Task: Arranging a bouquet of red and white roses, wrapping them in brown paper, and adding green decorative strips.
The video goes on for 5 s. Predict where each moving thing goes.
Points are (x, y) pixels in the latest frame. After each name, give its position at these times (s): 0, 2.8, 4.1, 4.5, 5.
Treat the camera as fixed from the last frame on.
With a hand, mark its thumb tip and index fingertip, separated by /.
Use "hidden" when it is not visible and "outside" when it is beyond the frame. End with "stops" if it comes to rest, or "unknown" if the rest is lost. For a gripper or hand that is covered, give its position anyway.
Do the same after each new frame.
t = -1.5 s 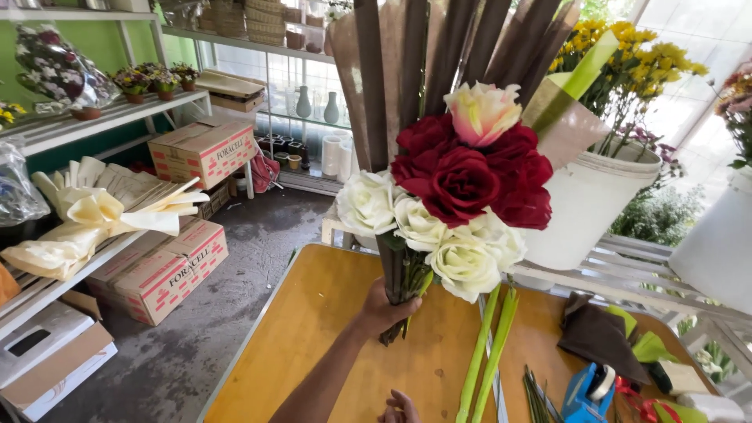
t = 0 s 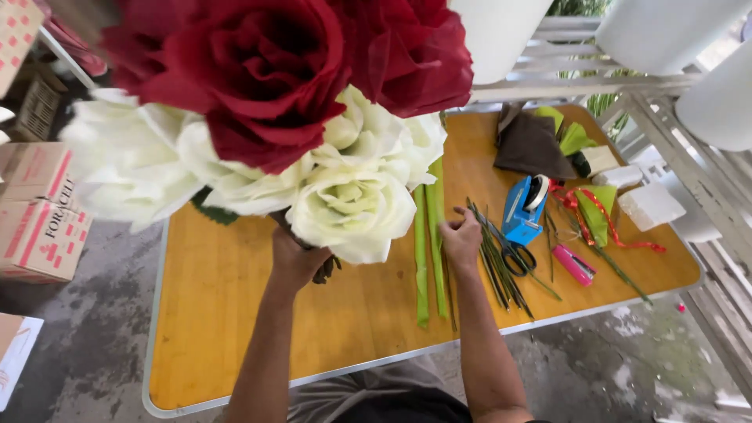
rose bouquet with brown paper: (276, 118) (449, 92) (357, 72) (324, 28) outside
rolled green paper strip: hidden outside (483, 30) outside outside
rolled green paper strip: (436, 223) hidden (217, 115) (176, 106) (146, 75)
left hand: (336, 240)/(333, 241) (372, 287)/(373, 267) (352, 246)/(342, 224) (350, 226)/(347, 212) (337, 203)/(321, 181)

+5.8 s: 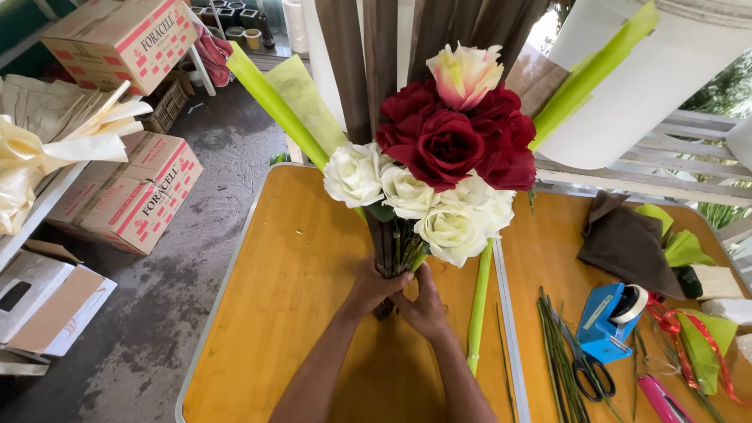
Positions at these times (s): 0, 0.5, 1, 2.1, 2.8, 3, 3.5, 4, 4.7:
rose bouquet with brown paper: (423, 165) (429, 175) (432, 179) (407, 163) (464, 182) (476, 182) (451, 182) (416, 182) (392, 177)
rolled green paper strip: (538, 132) (539, 137) (538, 143) (506, 125) (566, 134) (580, 137) (554, 141) (520, 150) (495, 143)
rolled green paper strip: (320, 159) (341, 129) (341, 136) (325, 135) (341, 164) (352, 172) (340, 149) (322, 145) (311, 152)
left hand: (418, 271)/(408, 248) (415, 273)/(409, 245) (416, 275)/(406, 243) (402, 266)/(396, 243) (411, 276)/(395, 246) (412, 274)/(395, 253) (406, 269)/(399, 240) (414, 278)/(392, 243) (412, 271)/(396, 232)
right hand: (390, 290)/(409, 251) (397, 287)/(406, 257) (396, 289)/(407, 265) (399, 284)/(404, 260) (401, 285)/(409, 262) (401, 284)/(409, 264) (400, 285)/(408, 264) (399, 286)/(402, 275) (401, 286)/(404, 273)

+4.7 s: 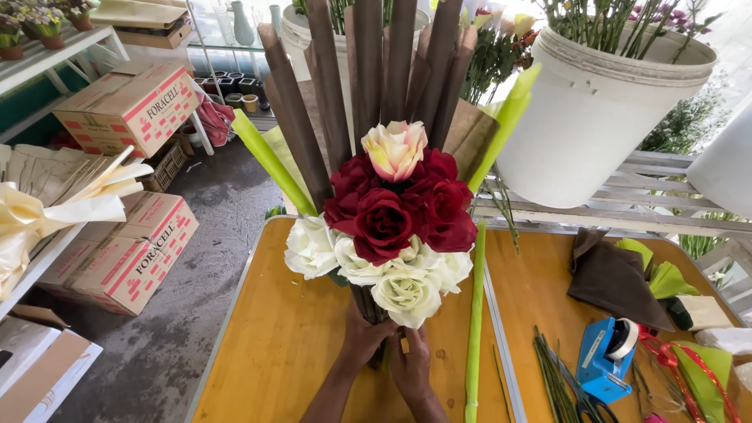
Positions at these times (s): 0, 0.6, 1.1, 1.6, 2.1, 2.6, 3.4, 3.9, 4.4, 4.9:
rose bouquet with brown paper: (378, 226) (390, 227) (388, 229) (400, 228) (401, 229) (397, 237) (409, 239) (410, 238) (394, 236) (401, 235)
rolled green paper strip: (472, 190) (482, 196) (481, 178) (497, 226) (496, 220) (493, 225) (495, 195) (497, 197) (484, 191) (489, 187)
rolled green paper strip: (302, 206) (305, 204) (305, 205) (306, 208) (309, 209) (304, 212) (314, 210) stops
right hand: (394, 333)/(396, 319) (397, 336)/(397, 327) (394, 335)/(396, 331) (401, 338)/(407, 321) (402, 337)/(407, 320) (412, 332)/(422, 320) (404, 336)/(410, 326) (402, 338)/(405, 322) (397, 338)/(403, 339) (399, 335)/(397, 329)

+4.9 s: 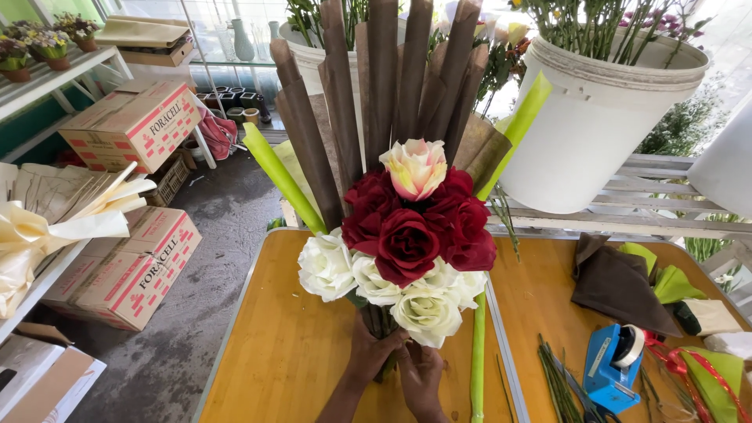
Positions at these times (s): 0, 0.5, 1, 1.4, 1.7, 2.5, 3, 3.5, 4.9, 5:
rose bouquet with brown paper: (397, 244) (384, 246) (392, 246) (408, 240) (407, 238) (394, 239) (402, 240) (402, 246) (388, 227) (396, 227)
rolled green paper strip: (484, 194) (472, 189) (471, 174) (489, 188) (490, 188) (479, 195) (489, 192) (488, 203) stops
right hand: (398, 346)/(396, 340) (394, 348)/(403, 363) (394, 346)/(393, 337) (398, 344)/(409, 325) (399, 344)/(409, 326) (395, 345)/(400, 342) (397, 346)/(408, 328) (397, 350)/(403, 343) (511, 202)/(507, 218) (509, 206)/(508, 220)

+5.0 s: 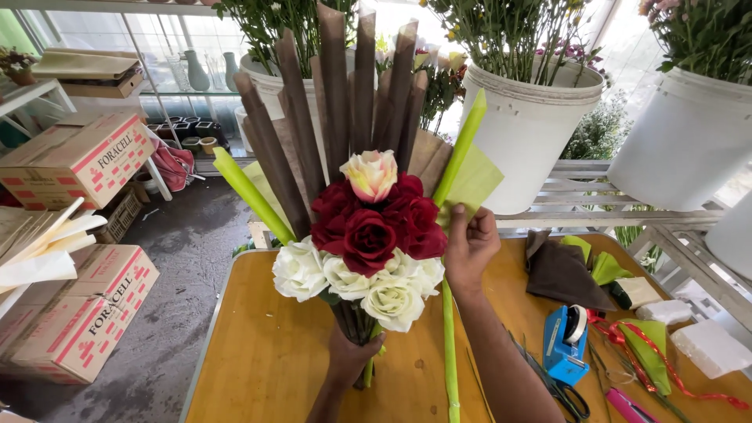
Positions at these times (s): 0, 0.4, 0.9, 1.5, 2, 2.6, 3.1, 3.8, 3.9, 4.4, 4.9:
rose bouquet with brown paper: (362, 237) (366, 242) (376, 246) (375, 249) (376, 252) (369, 256) (375, 256) (368, 255) (367, 253) (315, 257) (323, 314)
rolled green paper strip: (437, 206) (436, 204) (441, 205) (442, 204) (448, 205) (444, 199) (446, 204) (438, 201) (440, 199) (471, 232) (478, 248)
rolled green paper strip: (280, 230) (282, 232) (288, 233) (290, 233) (291, 235) (289, 235) (288, 238) (284, 242) (283, 237) (247, 273) (289, 367)
left hand: (384, 334)/(362, 303) (385, 337)/(357, 302) (386, 338)/(358, 304) (386, 340)/(364, 308) (386, 341)/(364, 312) (384, 344)/(367, 314) (383, 343)/(364, 315) (385, 342)/(367, 315) (387, 342)/(362, 309) (381, 383)/(361, 370) (379, 419)/(366, 416)
right hand: (460, 207)/(461, 219) (453, 215)/(490, 191) (460, 214)/(473, 206) (455, 205)/(457, 205) (465, 202)/(461, 194) (458, 209)/(462, 187) (461, 203)/(467, 204) (428, 226)/(439, 211) (432, 222)/(445, 210) (477, 214)/(489, 212) (485, 228)/(499, 232)

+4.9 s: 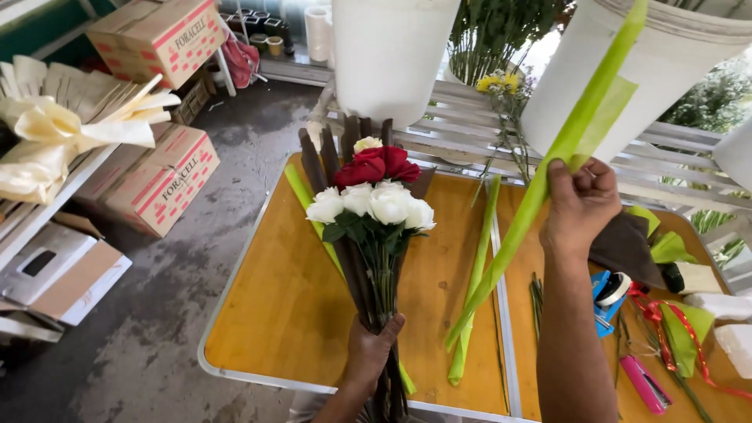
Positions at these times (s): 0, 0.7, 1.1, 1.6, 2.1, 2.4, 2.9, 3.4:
rose bouquet with brown paper: (369, 217) (372, 235) stops
rolled green paper strip: (545, 182) (509, 203) (476, 212) (480, 211) (472, 227) (474, 233) (476, 247) (523, 236)
rolled green paper strip: (333, 253) (345, 285) (352, 287) stops
left hand: (403, 314)/(391, 311) (402, 330)/(381, 354) (420, 262)/(428, 244) (458, 254)/(472, 254) (466, 261)/(465, 261) (471, 265)/(469, 249) (472, 281)/(477, 264) (456, 330)/(465, 332)
right hand: (560, 162)/(575, 168) (521, 189)/(537, 187) (482, 196)/(500, 191) (509, 196)/(511, 206) (495, 190)/(500, 194) (514, 197)/(510, 198) (517, 176)/(538, 159) (593, 149)/(597, 134)

